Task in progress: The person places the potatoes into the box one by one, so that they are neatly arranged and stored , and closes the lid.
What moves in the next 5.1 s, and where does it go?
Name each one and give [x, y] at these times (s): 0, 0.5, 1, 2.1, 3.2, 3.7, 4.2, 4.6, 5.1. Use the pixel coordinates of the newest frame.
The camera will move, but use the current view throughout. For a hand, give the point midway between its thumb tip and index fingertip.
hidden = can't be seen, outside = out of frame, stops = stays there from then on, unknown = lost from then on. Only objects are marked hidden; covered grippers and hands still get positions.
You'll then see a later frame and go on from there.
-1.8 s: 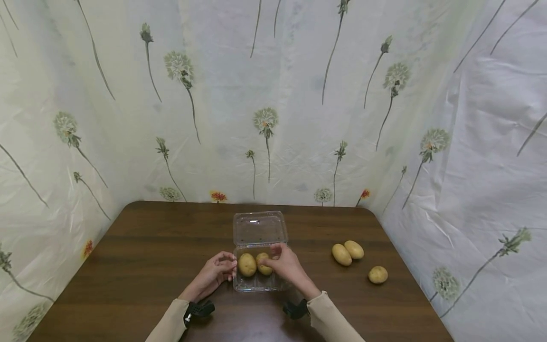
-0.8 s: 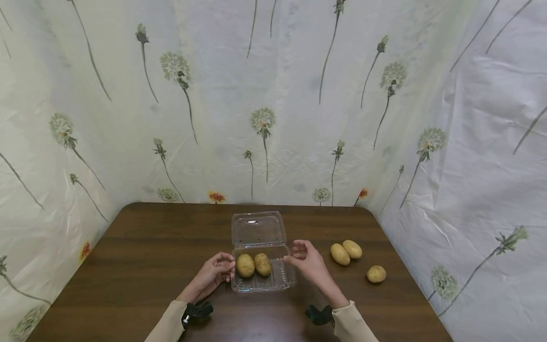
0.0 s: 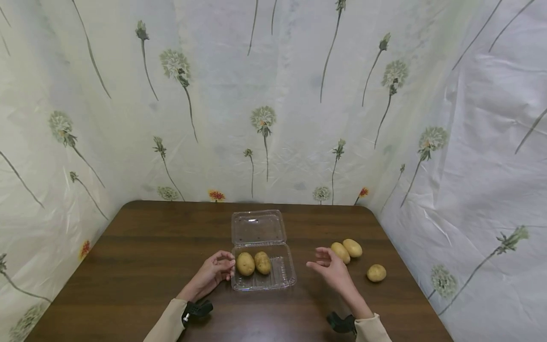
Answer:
right hand: [321, 252] [336, 254] [345, 256] [381, 254] [385, 262] [384, 264] [381, 263] stops

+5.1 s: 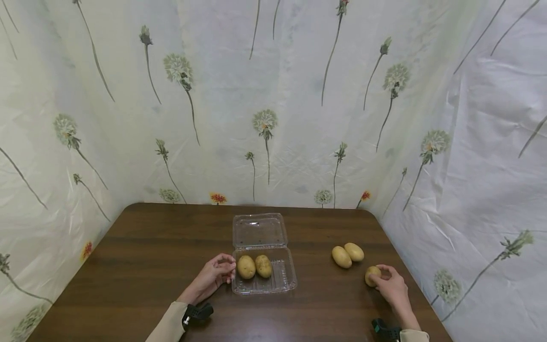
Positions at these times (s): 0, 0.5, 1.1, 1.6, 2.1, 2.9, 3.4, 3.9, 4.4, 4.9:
small yellow potato: [373, 276] [374, 275] [373, 274] [370, 271] [363, 267] [345, 261] [329, 255] [315, 251] [305, 250] [296, 251]
right hand: [380, 267] [380, 266] [380, 265] [376, 262] [370, 259] [353, 253] [336, 248] [324, 245] [314, 244] [304, 245]

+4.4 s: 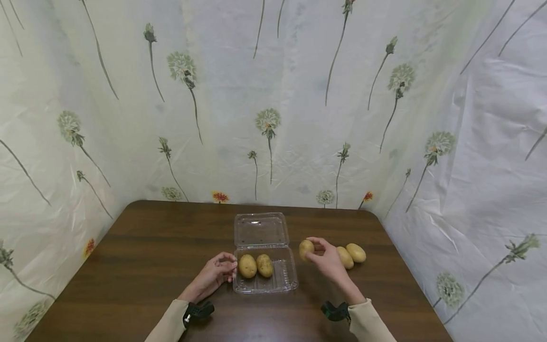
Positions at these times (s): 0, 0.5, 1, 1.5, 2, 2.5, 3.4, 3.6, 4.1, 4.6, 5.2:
small yellow potato: [307, 250] [297, 251] [292, 251] [286, 253] [281, 253] [280, 254] [276, 257] [276, 257] [276, 258] stops
right hand: [316, 244] [306, 245] [302, 247] [295, 248] [289, 249] [288, 251] [287, 254] [286, 254] [287, 255] [287, 256] [288, 260]

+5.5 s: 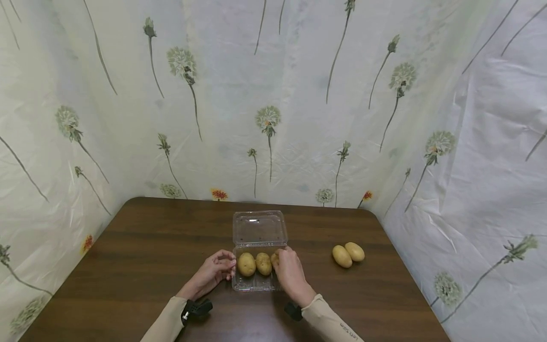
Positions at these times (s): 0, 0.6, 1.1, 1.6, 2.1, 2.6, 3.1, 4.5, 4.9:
right hand: [286, 256] [284, 255] [287, 250] [291, 247] [299, 246] [308, 245] [321, 245] [353, 238] [352, 242]

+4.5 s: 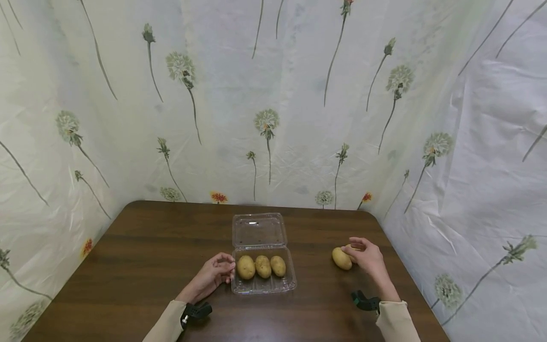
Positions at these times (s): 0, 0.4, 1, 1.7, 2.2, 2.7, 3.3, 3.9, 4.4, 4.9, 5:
oblong yellow potato: [342, 258] [342, 258] [341, 258] [336, 258] [335, 258] [335, 259] [335, 258] [333, 254] [330, 251] [322, 247] [320, 246]
right hand: [353, 240] [352, 244] [351, 247] [347, 252] [343, 254] [342, 254] [342, 255] [342, 249] [339, 247] [332, 244] [330, 243]

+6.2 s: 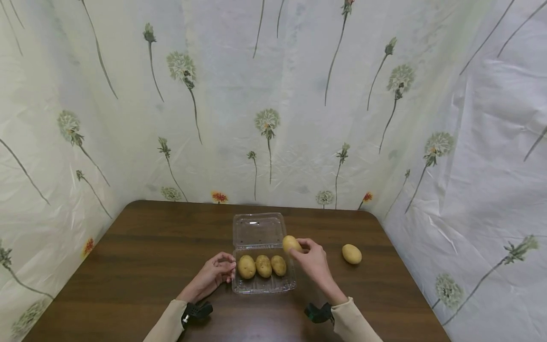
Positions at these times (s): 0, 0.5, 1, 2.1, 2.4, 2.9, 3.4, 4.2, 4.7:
oblong yellow potato: [292, 246] [283, 249] [271, 254] [253, 271] [251, 274] [249, 278] [248, 280] stops
right hand: [302, 242] [292, 245] [281, 251] [264, 267] [262, 270] [260, 274] stops

